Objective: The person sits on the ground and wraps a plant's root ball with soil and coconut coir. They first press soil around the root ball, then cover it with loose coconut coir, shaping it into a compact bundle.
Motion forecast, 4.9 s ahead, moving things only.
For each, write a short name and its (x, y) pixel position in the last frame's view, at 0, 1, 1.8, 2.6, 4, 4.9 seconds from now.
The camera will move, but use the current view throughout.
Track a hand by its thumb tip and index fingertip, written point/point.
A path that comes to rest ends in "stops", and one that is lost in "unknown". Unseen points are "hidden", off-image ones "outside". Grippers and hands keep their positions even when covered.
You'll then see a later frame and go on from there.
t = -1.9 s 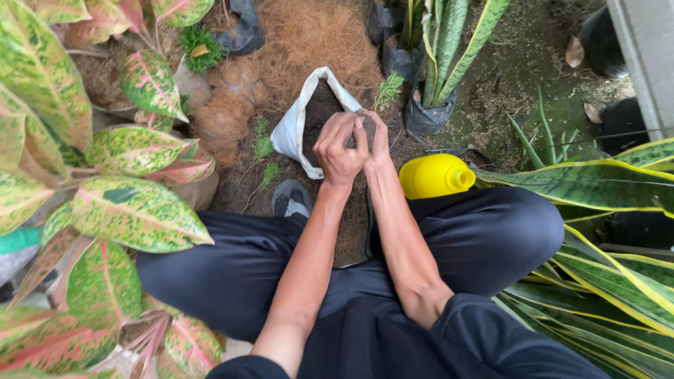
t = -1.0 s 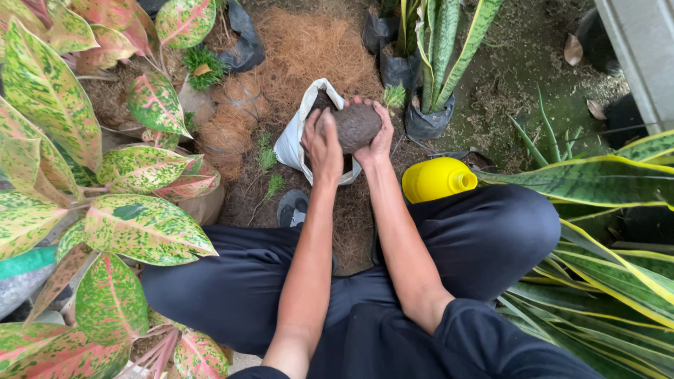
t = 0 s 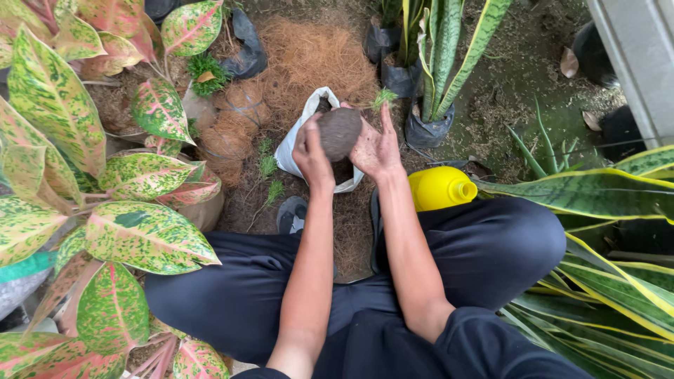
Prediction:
soil root ball with green seedling: (339, 133) (345, 145) (352, 142) (336, 143) (347, 154) (346, 145)
left hand: (308, 124)/(316, 114) (348, 145)/(350, 139) (366, 148)/(357, 127) (301, 134)/(318, 124) (354, 145)/(352, 139) (337, 138)/(325, 122)
right hand: (389, 106)/(344, 107) (355, 118)/(343, 125) (368, 115)/(358, 115) (365, 107)/(344, 107) (356, 129)/(350, 131) (359, 121)/(346, 123)

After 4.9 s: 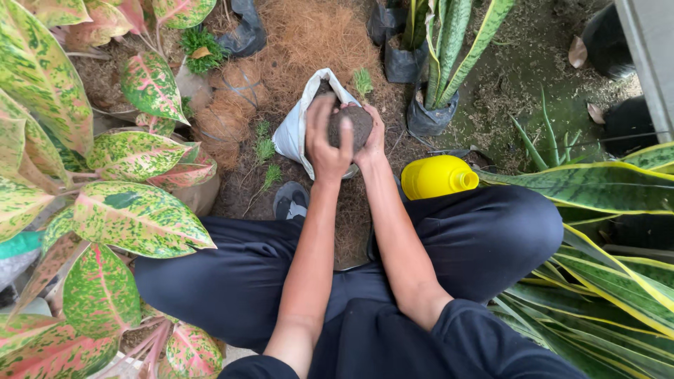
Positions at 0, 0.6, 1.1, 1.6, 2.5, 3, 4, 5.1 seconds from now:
soil root ball with green seedling: (351, 127) (336, 124) (325, 123) (341, 128) (325, 119) (330, 122) (345, 48) (347, 92)
left hand: (342, 119)/(330, 102) (311, 116)/(317, 106) (294, 119)/(304, 108) (354, 120)/(354, 109) (295, 113)/(310, 104) (340, 113)/(327, 103) outside/(347, 9) (328, 61)/(347, 71)
right hand: (365, 103)/(351, 105) (377, 98)/(339, 98) (361, 98)/(351, 100) (358, 100)/(347, 104) (361, 97)/(343, 100) (349, 108)/(336, 117) outside/(363, 2) (376, 58)/(362, 61)

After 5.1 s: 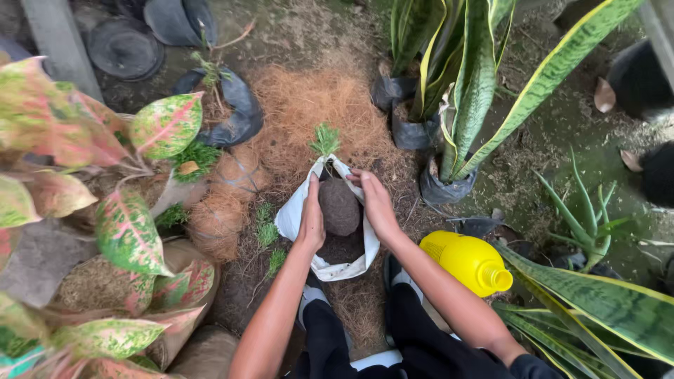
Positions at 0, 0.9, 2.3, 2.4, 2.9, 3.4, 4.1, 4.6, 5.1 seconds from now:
soil root ball with green seedling: (338, 206) (355, 183) (367, 189) (367, 189) (374, 189) (375, 188) stops
clump of brown coconut coir: (314, 111) (314, 111) (314, 111) (314, 111) (314, 111) (314, 111) (318, 120) (318, 97) (304, 71)
left hand: (315, 178)/(337, 177) (294, 106)/(307, 71) (289, 158)/(287, 133) (293, 124)/(289, 115) (327, 120)/(333, 102) (309, 136)/(304, 125) (324, 142)/(325, 126) (311, 95)/(307, 80) (299, 39)/(288, 28)
right hand: (366, 175)/(352, 171) (377, 164)/(349, 168) (387, 173)/(362, 176) (388, 174)/(363, 176) (395, 174)/(372, 175) (395, 174)/(371, 175) (397, 170)/(374, 171) stops

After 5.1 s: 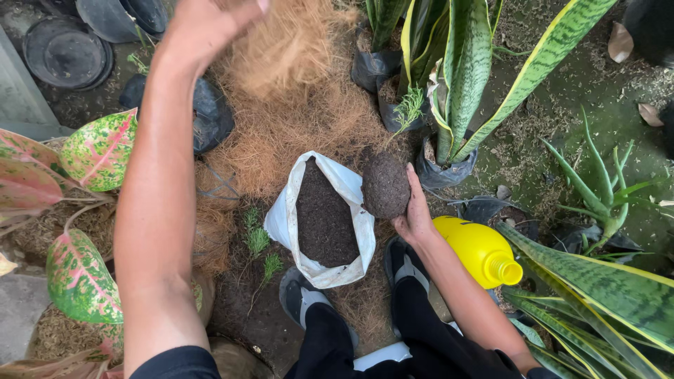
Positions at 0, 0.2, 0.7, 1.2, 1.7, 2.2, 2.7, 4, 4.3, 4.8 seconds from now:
soil root ball with green seedling: (385, 184) (387, 184) (387, 179) (357, 126) (323, 117) (327, 116) (329, 105) (324, 93) (315, 72) (289, 77)
clump of brown coconut coir: (279, 44) (286, 58) (278, 54) (262, 64) (292, 76) (310, 81) (323, 76) (324, 80) (314, 58) (263, 52)
left hand: (264, 5)/outside (278, 43)/(254, 20) (253, 24)/(232, 10) (233, 63)/(206, 67) (294, 105)/(268, 67) (280, 106)/(291, 71) (279, 86)/(253, 46) (304, 64)/(295, 51) (291, 72)/(279, 69) (235, 59)/(263, 48)
right hand: (411, 168)/(384, 165) (412, 166)/(383, 165) (414, 161)/(386, 158) (380, 109)/(361, 102) (324, 107)/(331, 90) (369, 97)/(330, 91) (349, 109)/(334, 97) (335, 102)/(354, 68) (309, 94)/(358, 50) (371, 80)/(360, 78)

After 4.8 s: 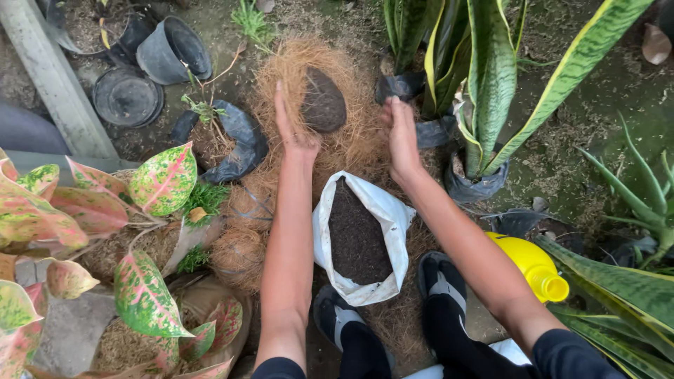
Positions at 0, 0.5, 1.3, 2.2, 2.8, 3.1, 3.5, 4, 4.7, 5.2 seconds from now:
soil root ball with green seedling: (321, 100) (348, 110) (354, 100) (335, 92) (348, 106) (342, 104) (345, 101) (361, 73) (377, 73) (382, 82)
clump of brown coconut coir: (298, 79) (339, 72) (353, 66) (364, 75) (346, 70) (363, 88) (377, 90) (388, 78) (405, 72) (410, 79)
clump of brown coconut coir: hidden hidden hidden (290, 133) (290, 133) (290, 133) (290, 133) (290, 133) (290, 133) (338, 130)
left hand: (274, 87)/(298, 76) (307, 89)/(333, 79) (363, 92)/(323, 74) (333, 84)/(303, 76) (345, 95)/(322, 75) (335, 92)/(324, 85) (325, 93)/(330, 83) (321, 54)/(305, 41) (375, 127)/(376, 115) (354, 150)/(348, 126)
right hand: (397, 98)/(386, 96) (374, 77)/(344, 77) (387, 80)/(377, 74) (405, 104)/(390, 102) (368, 82)/(360, 64) (403, 74)/(367, 60) (406, 77)/(373, 65) (406, 39)/(400, 44) (419, 43)/(399, 35) (420, 52)/(394, 50)

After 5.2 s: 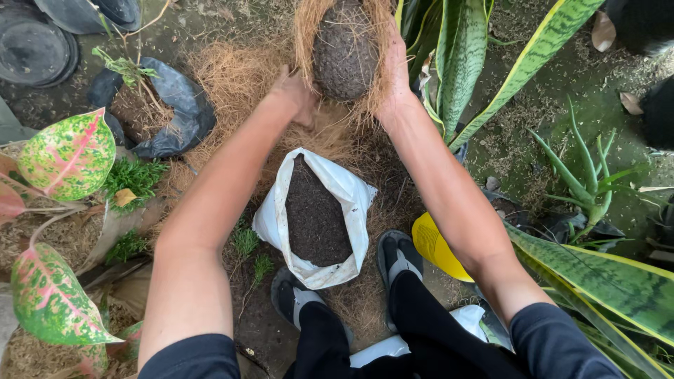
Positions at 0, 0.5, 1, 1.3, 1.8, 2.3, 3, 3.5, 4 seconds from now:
soil root ball with green seedling: (345, 49) (358, 65) (337, 87) (320, 88) (321, 82) (326, 80) (331, 78) (333, 75) (318, 59)
clump of brown coconut coir: (377, 47) (372, 17) (358, 57) hidden hidden hidden hidden hidden hidden
clump of brown coconut coir: (295, 105) (245, 49) (278, 56) (306, 73) (319, 70) (327, 68) (337, 66) (335, 69) (322, 51)
left hand: (312, 127)/(305, 99) (253, 16)/outside (265, 23)/(252, 29) (298, 61)/(265, 53) (338, 78)/(331, 44) (327, 66)/(332, 46) (338, 73)/(338, 48) (300, 54)/(266, 9) (288, 45)/(282, 32)
right hand: (390, 15)/(359, 11) (399, 28)/(357, 29) (373, 57)/(344, 55) (361, 67)/(323, 63) (355, 63)/(323, 57) (353, 59)/(328, 49) (356, 59)/(331, 47) (379, 55)/(342, 43) (355, 40)/(331, 36)

